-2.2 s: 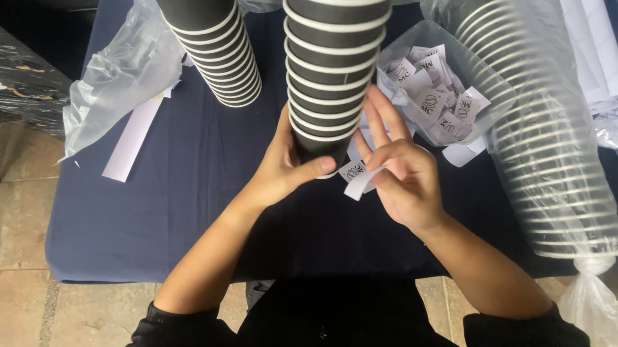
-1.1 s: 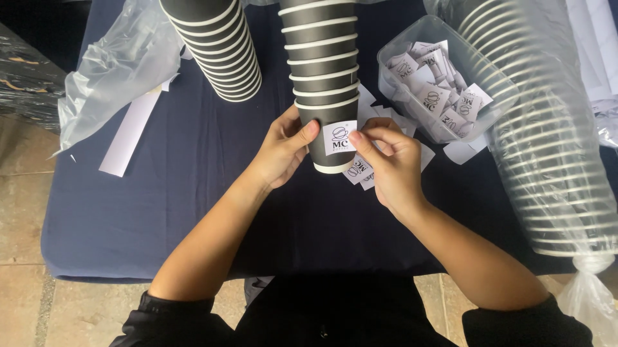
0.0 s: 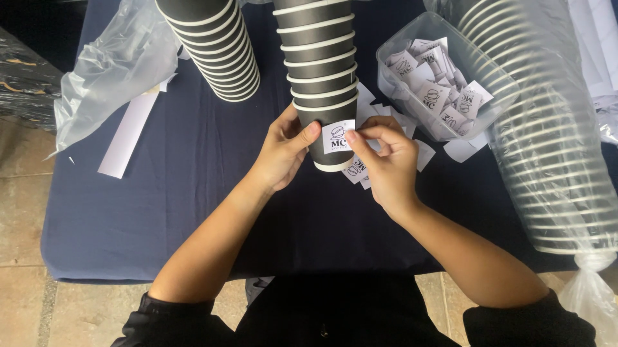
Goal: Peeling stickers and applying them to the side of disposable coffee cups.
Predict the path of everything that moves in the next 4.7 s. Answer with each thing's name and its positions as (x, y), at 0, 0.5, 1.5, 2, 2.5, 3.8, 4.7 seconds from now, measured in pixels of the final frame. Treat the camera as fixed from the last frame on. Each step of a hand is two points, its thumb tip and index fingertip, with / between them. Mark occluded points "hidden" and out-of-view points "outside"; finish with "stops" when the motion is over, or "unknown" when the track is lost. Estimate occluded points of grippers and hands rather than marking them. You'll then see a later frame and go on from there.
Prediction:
tall stack of black paper cups: (320, 72) (322, 75) (334, 77) (324, 81) (418, 89) (299, 161) (320, 76)
black paper cup: (328, 138) (333, 145) (344, 159) (330, 156) (341, 179) (204, 92) hidden
black paper cup: hidden hidden hidden hidden hidden (401, 239) (317, 151)
white MC logo sticker: (338, 137) (343, 143) (355, 158) (337, 154) (355, 190) (224, 108) hidden
left hand: (327, 120)/(327, 94) (329, 127)/(330, 99) (330, 139)/(327, 95) (309, 133)/(316, 95) (356, 183)/(341, 101) (205, 128)/(175, 56) (337, 161)/(315, 105)
right hand: (347, 133)/(353, 137) (340, 136)/(358, 137) (360, 130)/(370, 101) (336, 160)/(370, 83) (360, 151)/(395, 94) (373, 237)/(325, 152) (350, 138)/(356, 89)

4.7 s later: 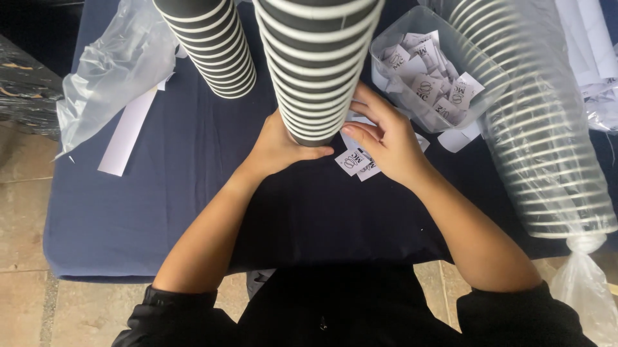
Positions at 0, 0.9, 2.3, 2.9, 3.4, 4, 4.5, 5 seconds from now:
tall stack of black paper cups: (314, 67) (338, 69) (319, 55) stops
white MC logo sticker: (351, 162) (351, 162) (359, 136) (340, 123) (336, 129) stops
left hand: (333, 152)/(310, 98) (332, 156)/(308, 80) (345, 155)/(339, 138) (334, 141)/(337, 138) (332, 150)/(336, 147) (334, 153)/(336, 150) stops
right hand: (344, 128)/(349, 79) (332, 144)/(342, 92) (365, 129)/(357, 125) (345, 144)/(341, 140) (345, 152)/(342, 146) stops

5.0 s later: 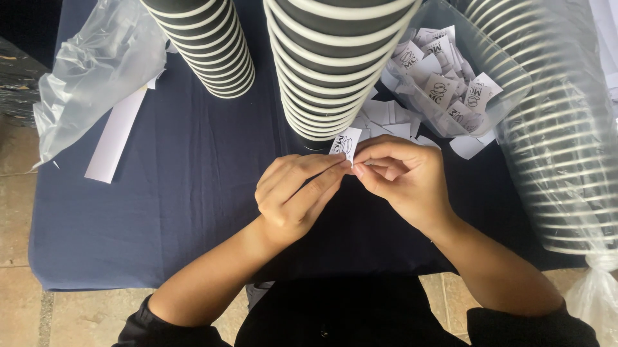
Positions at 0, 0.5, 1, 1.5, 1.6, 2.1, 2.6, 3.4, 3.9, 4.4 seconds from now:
tall stack of black paper cups: (330, 66) (330, 66) (330, 66) (330, 66) (330, 66) (305, 68) (316, 89) (322, 92) (337, 96) (334, 95)
black paper cup: hidden hidden hidden (320, 146) (320, 146) (330, 140) (325, 140) (329, 143) (343, 155) (342, 158)
white MC logo sticker: (345, 145) (359, 161) (349, 161) (354, 157) (361, 152) (349, 148) (340, 143) (340, 144) (350, 157) (352, 155)
left hand: (345, 174)/(349, 170) (347, 170)/(350, 171) (343, 161)/(346, 157) (332, 150)/(267, 103) (339, 148)/(269, 73) (325, 136)/(307, 86) (315, 123)/(321, 86) (316, 126)/(320, 86) (328, 140)/(333, 98) (318, 138)/(323, 96)
right hand: (356, 168)/(354, 162) (386, 148)/(383, 146) (408, 110)/(399, 96) (369, 152)/(373, 148) (374, 147)/(377, 142) (360, 147)/(362, 149) (352, 143)/(354, 145) (352, 144)/(356, 145) (379, 130)/(376, 121) (332, 163)/(384, 130)

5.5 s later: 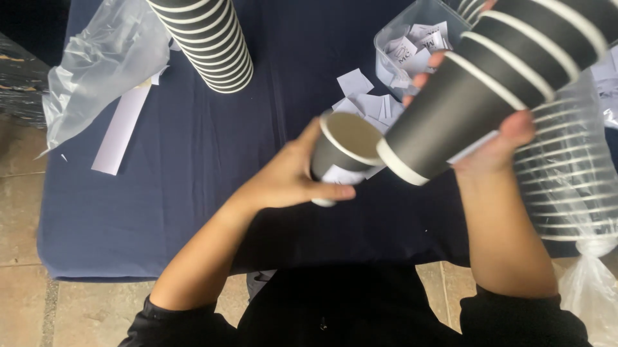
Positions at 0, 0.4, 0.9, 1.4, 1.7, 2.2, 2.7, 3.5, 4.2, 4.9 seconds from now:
tall stack of black paper cups: (502, 77) (346, 139) (321, 163) (321, 98) (348, 12) outside (331, 8) stops
shorter stack of black paper cups: (208, 40) (208, 40) (208, 40) (208, 40) (208, 40) (198, 11) (264, 71) (321, 97) (270, 61) (241, 66)
black paper cup: (343, 159) (159, 66) (151, 61) hidden hidden hidden hidden hidden hidden hidden
white MC logo sticker: (343, 176) (164, 70) (155, 62) hidden hidden hidden hidden hidden hidden hidden
left hand: (356, 196)/(349, 117) (160, 94)/(111, 87) (143, 87)/(104, 60) (335, 167)/(281, 69) (246, 69)/(188, 35) (253, 54)/(168, 20) (305, 142)/(245, 70) (337, 175)/(291, 89) (321, 137)/(296, 72) (326, 175)/(291, 88)
right hand: (401, 153)/(390, 89) (406, 209)/(359, 156) (394, 222)/(337, 162) (350, 195)/(339, 103) (319, 65)/outside (291, 51)/outside (348, 135)/(343, 76) (319, 184)/(370, 90) (316, 173)/(338, 123) (332, 176)/(332, 104)

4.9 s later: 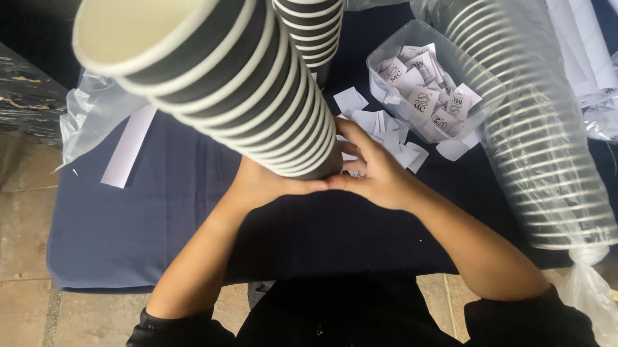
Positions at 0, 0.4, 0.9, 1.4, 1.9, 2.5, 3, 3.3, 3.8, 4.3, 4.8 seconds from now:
shorter stack of black paper cups: (237, 87) (310, 82) (295, 75) stops
white MC logo sticker: (363, 175) (363, 175) (363, 175) (351, 169) (338, 156) (327, 149) stops
blank white backing paper square: hidden (369, 151) (362, 138) (365, 145) hidden hidden hidden hidden hidden hidden hidden
left hand: (319, 186)/(285, 105) (331, 155)/(265, 96) (326, 147)/(257, 95) (330, 194)/(323, 182) (327, 163)/(325, 159) (334, 171)/(337, 169) (335, 174)/(339, 171) (335, 174)/(339, 173) (335, 174)/(339, 175) (333, 178)/(337, 177) (334, 180)/(337, 177)
right hand: (323, 186)/(322, 119) (349, 168)/(349, 143) (372, 131)/(364, 123) (357, 177)/(351, 175) (355, 146)/(358, 135) (346, 170)/(343, 168) (346, 174)/(344, 169) stops

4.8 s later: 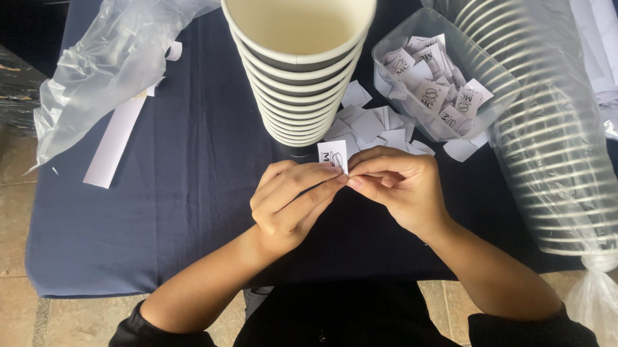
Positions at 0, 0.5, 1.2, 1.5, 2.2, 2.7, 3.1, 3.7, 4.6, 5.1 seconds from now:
shorter stack of black paper cups: (298, 72) (298, 72) (298, 72) (298, 72) (298, 72) (298, 72) (298, 72) (313, 81) (316, 97) (314, 97)
white MC logo sticker: (333, 156) (333, 155) (334, 157) (349, 174) (354, 191) (354, 170) (352, 161) (358, 166) (344, 182) (346, 182)
left hand: (340, 186)/(344, 183) (341, 182)/(344, 181) (342, 184)/(345, 182) (346, 186)/(355, 182) (349, 186)/(354, 186) (340, 170)/(343, 167) (344, 175)/(353, 163) (334, 154)/(291, 87) (319, 167)/(319, 120) (320, 172)/(319, 119)
right hand: (352, 181)/(351, 175) (351, 178)/(350, 172) (354, 179)/(353, 176) (357, 184)/(354, 179) (358, 182)/(353, 184) (394, 130)/(388, 126) (357, 162)/(358, 164) (363, 158)/(364, 159) (358, 177)/(366, 176) (353, 173)/(366, 172)

